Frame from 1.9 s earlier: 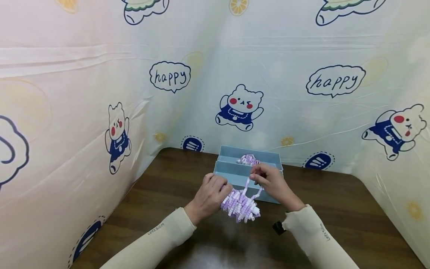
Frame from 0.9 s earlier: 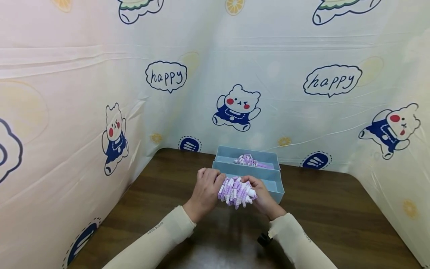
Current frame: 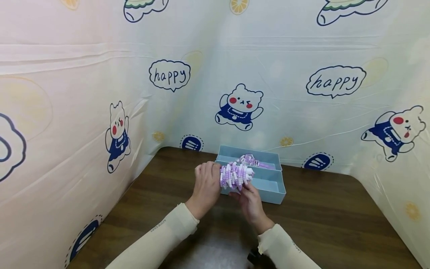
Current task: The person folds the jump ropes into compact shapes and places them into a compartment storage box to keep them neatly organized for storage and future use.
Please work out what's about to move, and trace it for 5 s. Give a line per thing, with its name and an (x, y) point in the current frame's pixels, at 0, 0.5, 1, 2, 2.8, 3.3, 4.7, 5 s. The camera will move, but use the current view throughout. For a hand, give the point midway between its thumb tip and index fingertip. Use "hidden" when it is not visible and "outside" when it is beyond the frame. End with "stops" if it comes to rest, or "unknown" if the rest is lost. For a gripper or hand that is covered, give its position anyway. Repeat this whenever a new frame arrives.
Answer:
purple and white beaded jump rope: (232, 176) (233, 175) (235, 173) (238, 172) (245, 167) (248, 169) (258, 172) (260, 168)
left hand: (215, 172) (216, 173) (217, 174) (222, 178) (231, 180) (225, 179) (209, 175) (209, 174)
right hand: (232, 182) (233, 178) (235, 174) (237, 172) (246, 164) (249, 162) (250, 168) (252, 164)

